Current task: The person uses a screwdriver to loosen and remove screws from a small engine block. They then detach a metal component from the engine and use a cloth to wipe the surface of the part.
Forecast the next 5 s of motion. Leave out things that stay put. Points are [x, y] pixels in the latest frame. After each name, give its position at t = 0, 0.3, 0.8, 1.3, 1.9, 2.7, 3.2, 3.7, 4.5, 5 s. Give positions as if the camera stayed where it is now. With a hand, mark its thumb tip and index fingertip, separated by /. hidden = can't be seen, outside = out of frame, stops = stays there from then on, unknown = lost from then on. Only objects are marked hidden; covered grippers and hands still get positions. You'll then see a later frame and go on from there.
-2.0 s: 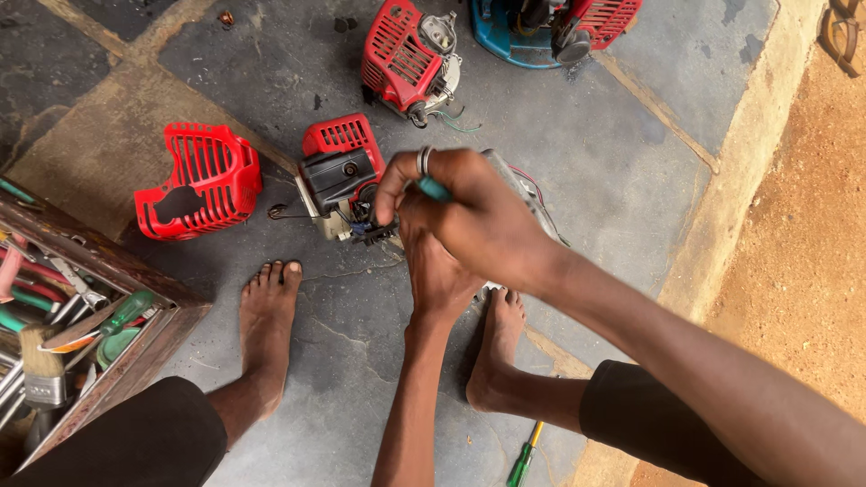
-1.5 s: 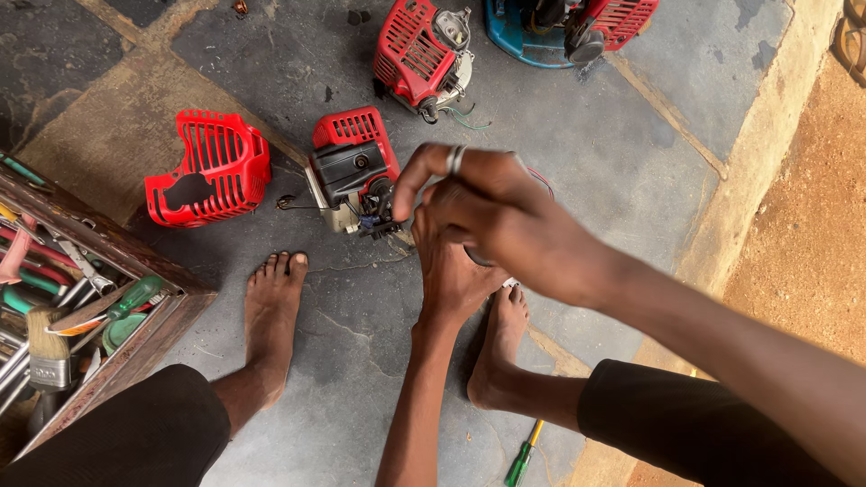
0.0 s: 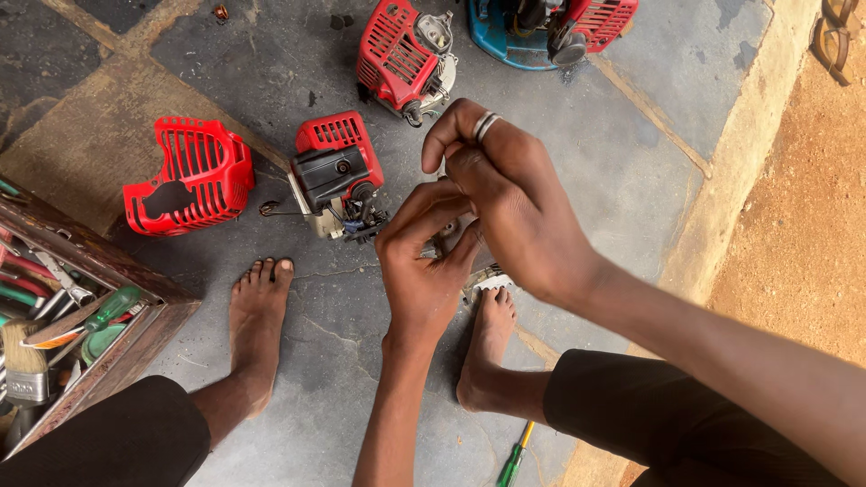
teal T-handle screwdriver: hidden [474, 200] [470, 210] [502, 187] [505, 203] [471, 198] [460, 186] [466, 194] [461, 201] [450, 196]
gray metal engine block: [471, 243] [485, 237] [488, 245] [491, 243] [491, 247] [479, 246] [483, 241] [484, 239] [482, 247] [477, 249]
left hand: [484, 224]/[474, 200] [465, 213]/[477, 201] [480, 218]/[479, 204] [480, 213]/[493, 193] [472, 215]/[486, 199] [460, 221]/[472, 202] [454, 221]/[465, 203] [466, 216]/[469, 215] [461, 222]/[470, 211] [448, 223]/[454, 219]
right hand: [459, 167]/[433, 179] [479, 120]/[466, 106] [553, 258]/[501, 239] [525, 221]/[565, 219] [539, 233]/[507, 199] [509, 246]/[523, 234] [530, 241]/[490, 198] [540, 231]/[516, 200] [515, 222]/[500, 203] [512, 235]/[500, 215]

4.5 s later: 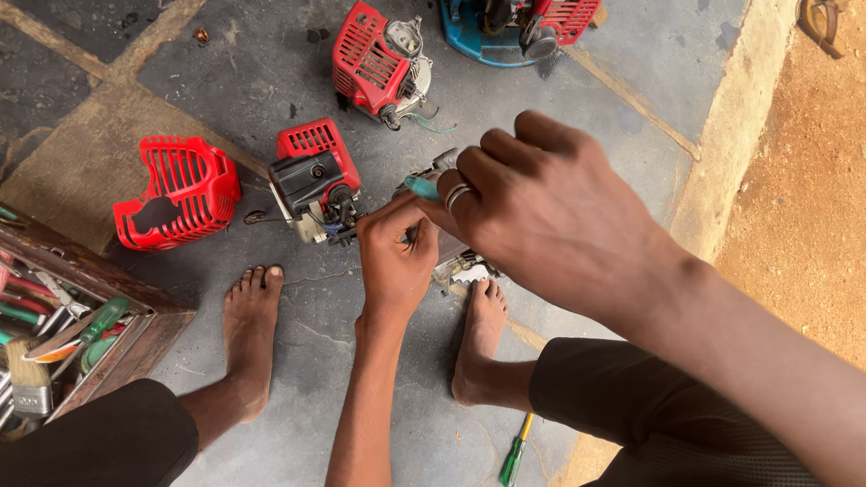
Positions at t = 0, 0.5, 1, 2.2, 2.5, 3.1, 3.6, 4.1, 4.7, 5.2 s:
teal T-handle screwdriver: [425, 188] [416, 185] [420, 193] [410, 182] [407, 179] [413, 185] [413, 194] [432, 202] [441, 235] [430, 183]
gray metal engine block: [453, 233] [451, 237] [447, 229] [440, 232] [442, 236] [444, 236] [442, 236] [441, 237] [443, 242] [432, 235]
left hand: [432, 211]/[438, 199] [422, 213]/[427, 209] [422, 214]/[425, 209] [428, 217]/[433, 205] [433, 219]/[438, 211] [432, 215]/[437, 207] [437, 219]/[435, 209] [426, 218]/[424, 217] [459, 242]/[427, 176] [466, 244]/[425, 177]
right hand: [472, 201]/[457, 185] [470, 215]/[459, 197] [477, 209]/[458, 191] [487, 253]/[476, 233] [468, 231]/[449, 200] [487, 249]/[471, 220] [486, 247]/[415, 215] [468, 218]/[420, 189] [475, 223]/[475, 211] [419, 194]/[457, 198]

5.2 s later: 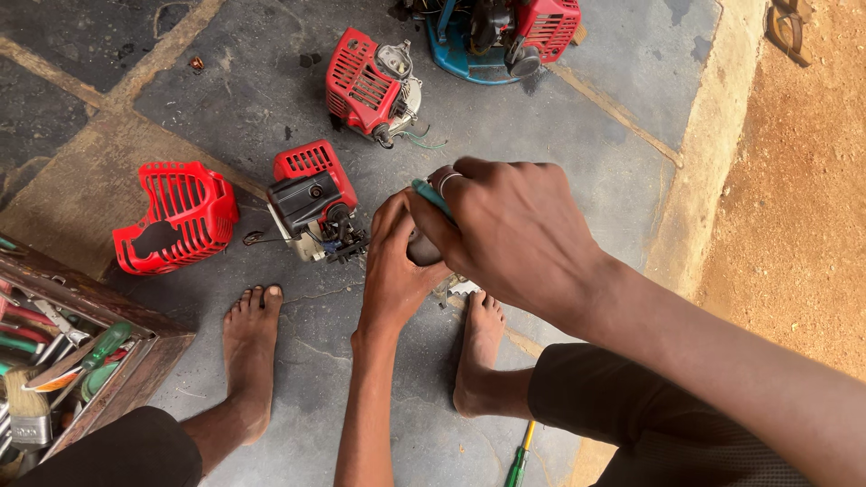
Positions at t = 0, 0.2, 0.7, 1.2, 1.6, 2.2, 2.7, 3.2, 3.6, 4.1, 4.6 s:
teal T-handle screwdriver: [433, 198] [447, 222] [456, 222] [429, 205] [445, 185] [439, 222] [411, 217] [431, 202] [436, 220] [442, 245] [450, 273]
gray metal engine block: [436, 246] [437, 244] [454, 241] [437, 246] [438, 246] [458, 241] [437, 252] [441, 251] [460, 239] [450, 243] [494, 241]
left hand: [468, 255]/[427, 190] [469, 259]/[432, 192] [473, 260]/[435, 196] [470, 258]/[434, 205] [472, 261]/[430, 194] [470, 263]/[430, 188] [471, 263]/[430, 195] [470, 266]/[427, 199] [480, 260]/[435, 214] [466, 255]/[428, 191] [463, 243]/[434, 209]
right hand: [423, 208]/[459, 211] [419, 234]/[391, 203] [476, 265]/[399, 204] [406, 207]/[478, 229] [428, 183]/[410, 176] [441, 271]/[438, 186] [419, 233]/[459, 212] [416, 209]/[469, 216] [386, 226]/[390, 261] [419, 161]/[406, 159] [407, 171]/[382, 174]

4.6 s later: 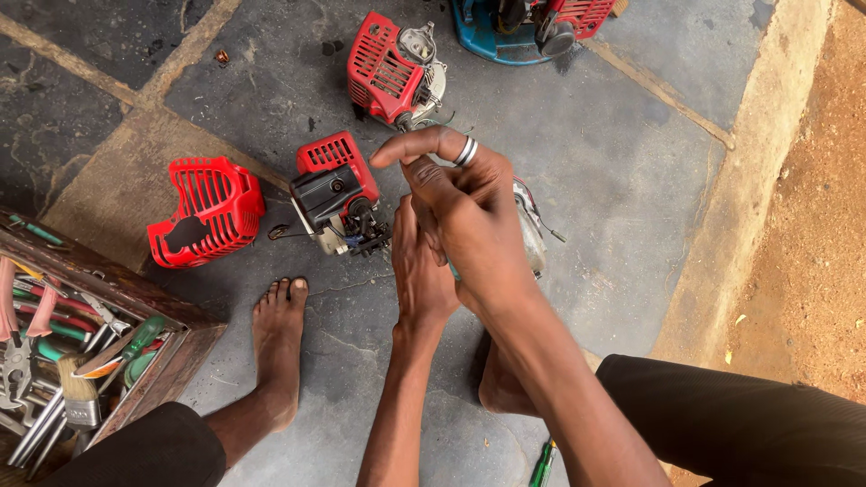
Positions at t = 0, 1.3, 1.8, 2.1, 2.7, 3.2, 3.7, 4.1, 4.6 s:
teal T-handle screwdriver: [453, 268] hidden [504, 280] [504, 267] hidden hidden hidden hidden [401, 225]
gray metal engine block: [506, 233] [517, 227] [478, 254] [469, 251] [473, 247] [485, 219] [483, 221] [489, 215] hidden
left hand: [474, 235]/[444, 200] [368, 297]/[322, 261] [498, 251]/[441, 194] [510, 262]/[442, 186] [500, 269]/[462, 217] [495, 250]/[435, 204] [444, 266]/[391, 222] [291, 304]/[291, 288] [482, 244]/[439, 186]
right hand: [409, 164]/[383, 166] [489, 168]/[447, 199] [468, 176]/[444, 187] [454, 187]/[439, 198] [382, 243]/[375, 264] [353, 267]/[339, 282] [364, 233]/[352, 251] [387, 224]/[363, 249] [353, 257]/[323, 240]

